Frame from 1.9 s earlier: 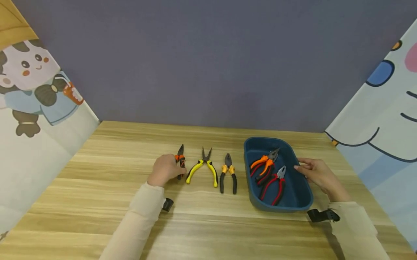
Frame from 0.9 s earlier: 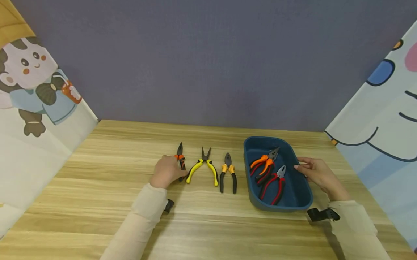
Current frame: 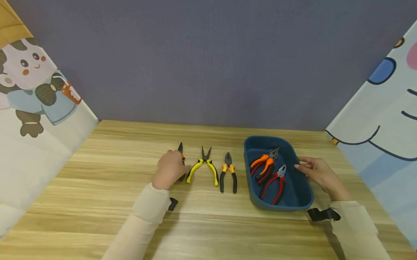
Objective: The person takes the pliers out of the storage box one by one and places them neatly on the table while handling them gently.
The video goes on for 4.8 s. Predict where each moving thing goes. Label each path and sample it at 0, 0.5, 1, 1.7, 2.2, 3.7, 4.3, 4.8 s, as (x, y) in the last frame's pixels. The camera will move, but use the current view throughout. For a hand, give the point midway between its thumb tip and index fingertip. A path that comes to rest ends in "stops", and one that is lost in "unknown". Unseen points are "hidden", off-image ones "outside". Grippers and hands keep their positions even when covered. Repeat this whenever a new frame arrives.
left hand: (188, 170) (213, 163) (236, 163) (265, 168) (273, 170) (268, 171) (269, 174) (273, 176)

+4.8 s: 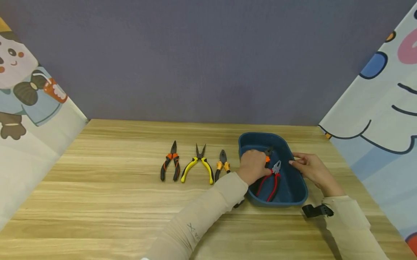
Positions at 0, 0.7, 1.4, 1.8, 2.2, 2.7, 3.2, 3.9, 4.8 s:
orange-handled needle-nose pliers: (267, 157) (268, 155) (267, 152) (257, 153) (241, 152) (222, 151) (200, 155) (175, 157) (151, 155)
left hand: (269, 173) (270, 170) (268, 168) (255, 170) (238, 169) (218, 169) (197, 169) (171, 168) (148, 166)

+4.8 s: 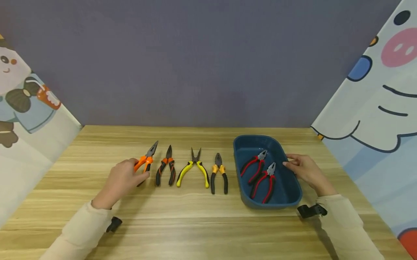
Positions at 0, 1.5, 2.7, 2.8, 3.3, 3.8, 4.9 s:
left hand: (143, 170) (147, 176) (148, 177) (147, 177) (144, 172) (150, 164) (198, 155)

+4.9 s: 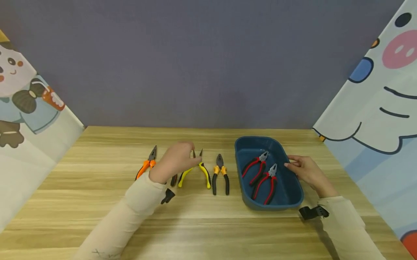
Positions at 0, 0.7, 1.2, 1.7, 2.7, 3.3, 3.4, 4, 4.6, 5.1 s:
left hand: (200, 156) (233, 164) (255, 169) (269, 184) (274, 195) (276, 198) (277, 197) (279, 197) (277, 195) (277, 194)

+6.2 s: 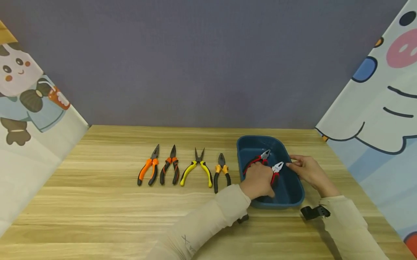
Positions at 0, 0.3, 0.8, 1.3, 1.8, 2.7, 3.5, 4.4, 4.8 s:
red and black combination pliers: (274, 173) (273, 169) (271, 161) (261, 157) (240, 156) (212, 156) (184, 154) (161, 151) (152, 152)
left hand: (273, 193) (273, 189) (270, 182) (259, 180) (238, 179) (209, 178) (182, 176) (158, 171) (149, 171)

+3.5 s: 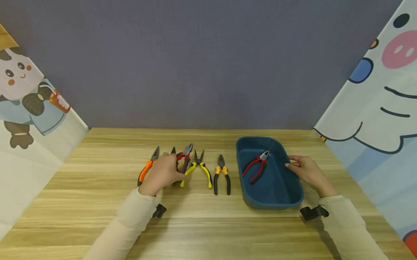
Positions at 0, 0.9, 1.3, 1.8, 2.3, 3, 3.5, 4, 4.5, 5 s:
red and black combination pliers: (184, 155) (160, 152) (152, 153) (142, 155) (137, 158) stops
left hand: (182, 178) (158, 172) (149, 172) (141, 174) (134, 176) (132, 174) (132, 175) (131, 170) (135, 159) (160, 151)

